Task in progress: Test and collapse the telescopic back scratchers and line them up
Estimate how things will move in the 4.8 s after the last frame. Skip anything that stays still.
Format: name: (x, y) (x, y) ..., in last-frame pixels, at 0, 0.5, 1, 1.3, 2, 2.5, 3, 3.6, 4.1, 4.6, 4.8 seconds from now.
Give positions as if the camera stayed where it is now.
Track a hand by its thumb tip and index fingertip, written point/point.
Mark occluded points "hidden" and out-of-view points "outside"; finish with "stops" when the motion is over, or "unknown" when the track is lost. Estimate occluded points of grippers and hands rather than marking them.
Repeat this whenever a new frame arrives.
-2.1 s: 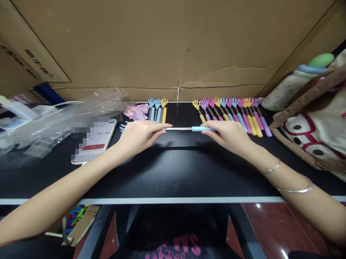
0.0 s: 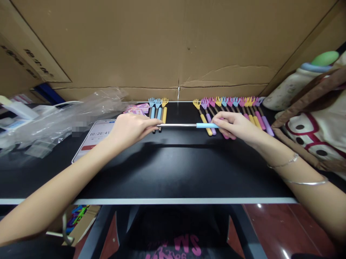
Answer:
blue telescopic back scratcher: (181, 125) (182, 126) (181, 127) (181, 127) (181, 129) (181, 129) (180, 132) (180, 133) (180, 134) stops
left hand: (155, 126)/(158, 123) (156, 127)/(157, 125) (159, 130)/(156, 127) (160, 131)/(156, 128) (160, 132)/(156, 129) (160, 131)/(155, 129) (160, 133)/(155, 131) (160, 134)/(152, 132) (161, 136)/(154, 133) (163, 138)/(155, 136) (161, 138)/(155, 136)
right hand: (211, 120)/(215, 126) (208, 125)/(211, 126) (208, 127)/(209, 126) (208, 127)/(208, 127) (207, 128)/(207, 127) (207, 129)/(208, 129) (207, 131)/(209, 135) (207, 130)/(214, 141) (205, 134)/(210, 141) (201, 139)/(202, 139) (201, 139)/(201, 139)

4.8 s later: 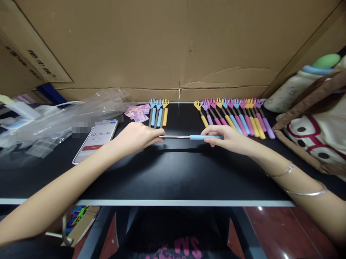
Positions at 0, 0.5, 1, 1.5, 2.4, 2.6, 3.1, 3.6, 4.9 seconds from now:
right hand: (202, 141)/(202, 140) (202, 140)/(202, 139) (201, 140)/(202, 139) (202, 139)/(200, 140) (200, 139)/(201, 147) (200, 139)/(203, 147) (199, 140)/(203, 146) (199, 142)/(200, 144) (202, 137)/(202, 136)

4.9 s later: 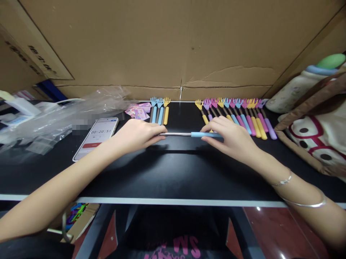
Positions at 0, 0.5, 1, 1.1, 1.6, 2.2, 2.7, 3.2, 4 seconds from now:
left hand: (163, 136)/(158, 134) (162, 133)/(160, 131) (163, 131)/(164, 127) (163, 131)/(164, 127) (164, 132)/(164, 129) (163, 132)/(163, 129) (163, 132)/(161, 130) (164, 134)/(158, 132) (164, 138)/(156, 136)
right hand: (204, 136)/(204, 135) (207, 133)/(206, 132) (208, 131)/(207, 127) (208, 131)/(206, 128) (205, 132)/(206, 135) (205, 133)/(204, 132) (205, 135)/(203, 133) (203, 136)/(202, 135) (204, 136)/(206, 135)

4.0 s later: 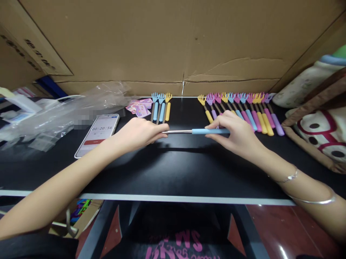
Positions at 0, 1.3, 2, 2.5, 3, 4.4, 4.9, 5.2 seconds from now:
left hand: (166, 135)/(158, 133) (167, 134)/(167, 129) (161, 131)/(162, 128) (162, 129)/(158, 130) (163, 127)/(160, 127) (163, 126)/(162, 124) (165, 128)/(164, 126) (165, 129)/(163, 127)
right hand: (207, 133)/(210, 132) (206, 133)/(205, 135) (209, 135)/(213, 134) (208, 131)/(209, 134) (210, 130)/(208, 138) (212, 124)/(211, 127) (213, 125)/(211, 131) (209, 128)/(209, 130)

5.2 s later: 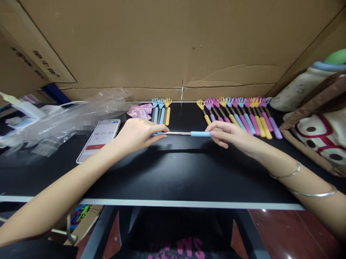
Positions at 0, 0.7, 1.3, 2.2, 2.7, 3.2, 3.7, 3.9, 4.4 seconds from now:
left hand: (165, 134)/(163, 131) (165, 134)/(164, 132) (165, 135)/(164, 133) (167, 141)/(167, 137) (167, 140)/(166, 138) (166, 136)/(165, 134) stops
right hand: (208, 133)/(208, 134) (208, 135)/(206, 136) (207, 135)/(205, 138) (208, 136)/(205, 135) (208, 136)/(205, 135) (206, 136)/(204, 135) (205, 139)/(203, 136) (204, 140)/(203, 139) (204, 139)/(205, 146)

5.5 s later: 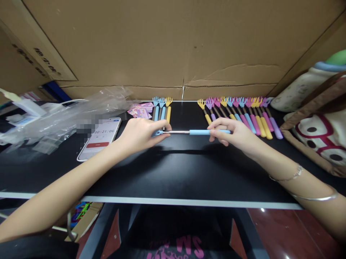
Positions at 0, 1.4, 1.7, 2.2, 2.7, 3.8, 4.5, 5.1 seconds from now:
right hand: (207, 132)/(209, 131) (206, 137)/(208, 134) (206, 135)/(208, 134) (204, 137)/(205, 140) (202, 138)/(203, 139) (202, 138)/(202, 139) (208, 134)/(205, 131) (209, 133)/(208, 134)

